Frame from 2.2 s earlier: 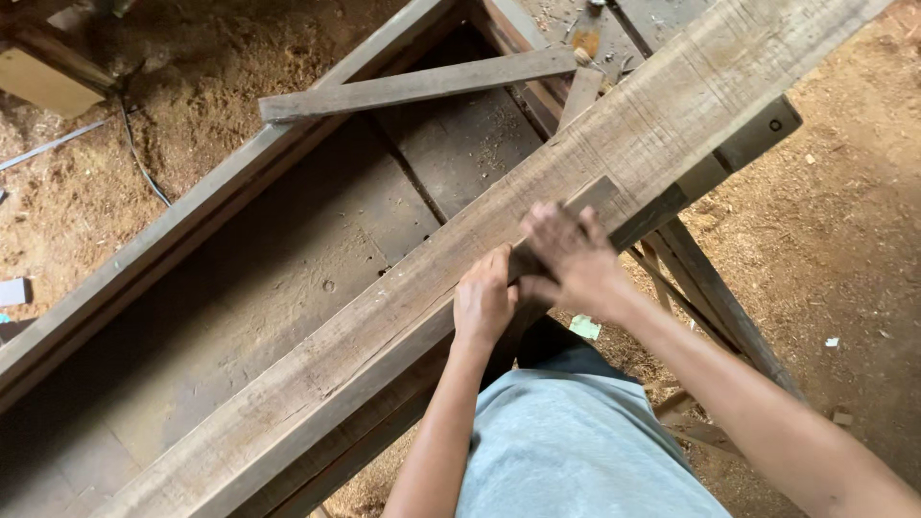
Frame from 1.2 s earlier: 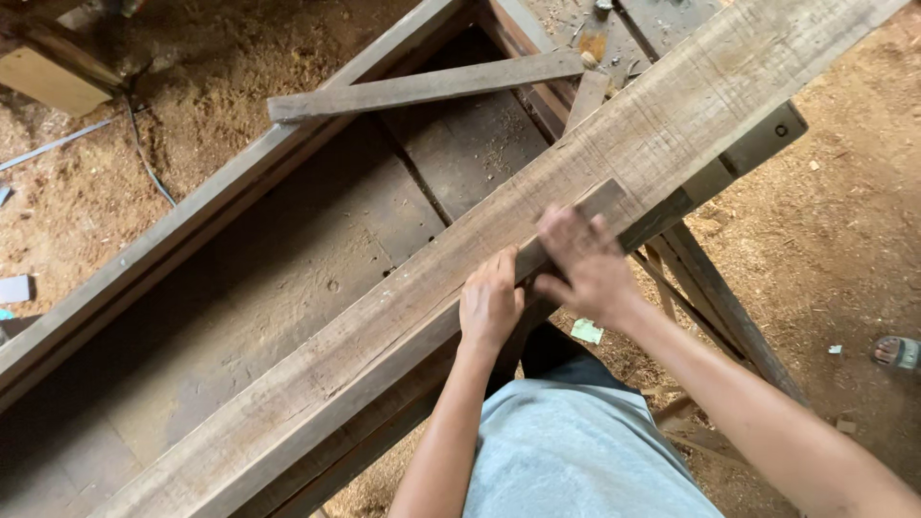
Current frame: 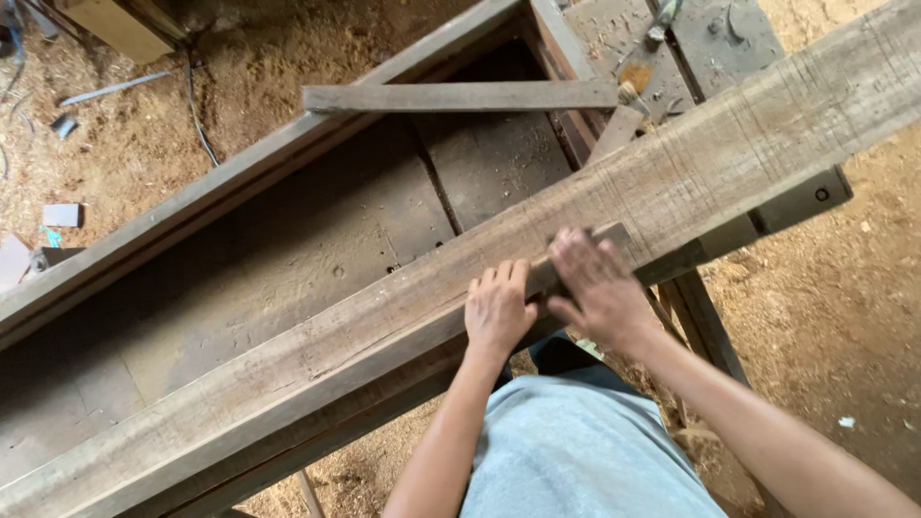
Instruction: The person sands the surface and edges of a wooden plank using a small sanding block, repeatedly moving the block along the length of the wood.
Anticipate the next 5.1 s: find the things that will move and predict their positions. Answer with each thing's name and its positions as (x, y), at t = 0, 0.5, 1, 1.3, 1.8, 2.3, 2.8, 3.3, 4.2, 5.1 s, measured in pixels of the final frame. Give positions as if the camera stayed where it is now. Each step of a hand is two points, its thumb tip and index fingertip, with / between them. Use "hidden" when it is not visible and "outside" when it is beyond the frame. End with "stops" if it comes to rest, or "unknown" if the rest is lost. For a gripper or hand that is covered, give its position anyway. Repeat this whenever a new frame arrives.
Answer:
small dark sanding block: (571, 252) (584, 242) (615, 219) (619, 219) (570, 252) (566, 255) (570, 254) (605, 229) (505, 276) (473, 292)
left hand: (529, 303)/(523, 267) (531, 301)/(522, 268) (536, 301)/(523, 267) (537, 300)/(525, 269) (533, 300)/(526, 262) (519, 312)/(504, 270) (517, 307)/(496, 277) (511, 310)/(496, 279) (493, 329)/(479, 287) (455, 329)/(451, 296)
right hand: (547, 293)/(559, 229) (556, 284)/(578, 214) (563, 273)/(587, 208) (568, 272)/(596, 200) (552, 297)/(558, 231) (530, 301)/(543, 229) (535, 321)/(537, 246) (555, 295)/(567, 213) (519, 348)/(505, 264) (478, 366)/(464, 278)

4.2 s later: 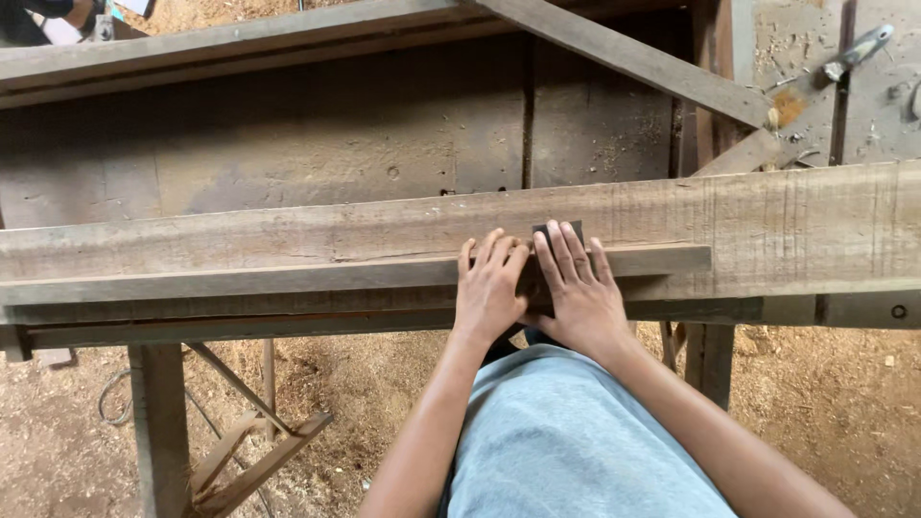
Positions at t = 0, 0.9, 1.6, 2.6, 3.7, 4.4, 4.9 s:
small dark sanding block: (557, 248) (519, 249) (464, 246) (372, 262) (357, 266) (379, 255) (404, 252)
left hand: (519, 293)/(525, 247) (483, 277)/(494, 243) (435, 276)/(432, 226) (325, 303)/(334, 259) (328, 296)/(330, 276) (369, 260)/(367, 251) (398, 291)/(389, 232)
right hand: (537, 320)/(563, 236) (490, 320)/(517, 232) (460, 312)/(456, 230) (358, 323)/(352, 249) (350, 319)/(342, 255) (369, 266)/(361, 235) (387, 295)/(381, 242)

